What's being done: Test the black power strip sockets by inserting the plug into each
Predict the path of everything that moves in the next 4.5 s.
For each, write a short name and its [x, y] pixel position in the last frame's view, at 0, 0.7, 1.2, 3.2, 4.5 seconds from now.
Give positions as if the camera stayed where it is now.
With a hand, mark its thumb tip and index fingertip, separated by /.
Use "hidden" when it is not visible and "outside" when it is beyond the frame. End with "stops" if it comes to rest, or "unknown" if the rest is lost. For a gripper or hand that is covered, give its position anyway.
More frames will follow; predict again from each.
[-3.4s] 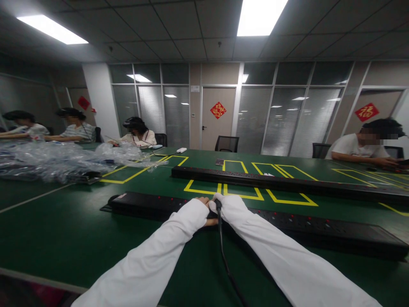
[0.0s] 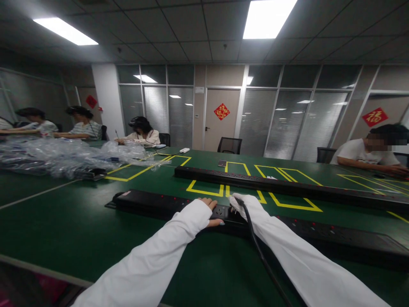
black plug with cable: [238, 203] [236, 212] [235, 213] [213, 211] [212, 210]
long black power strip with red switches: [261, 223] [260, 222] [260, 222] [247, 219] [247, 217]
left hand: [222, 222]/[216, 202] [222, 222]/[216, 202] [222, 222]/[216, 202] [212, 221]/[211, 206] [211, 220]/[212, 203]
right hand: [230, 198]/[232, 202] [229, 207]/[232, 206] [228, 206]/[232, 207] [210, 206]/[214, 203] [209, 206]/[213, 202]

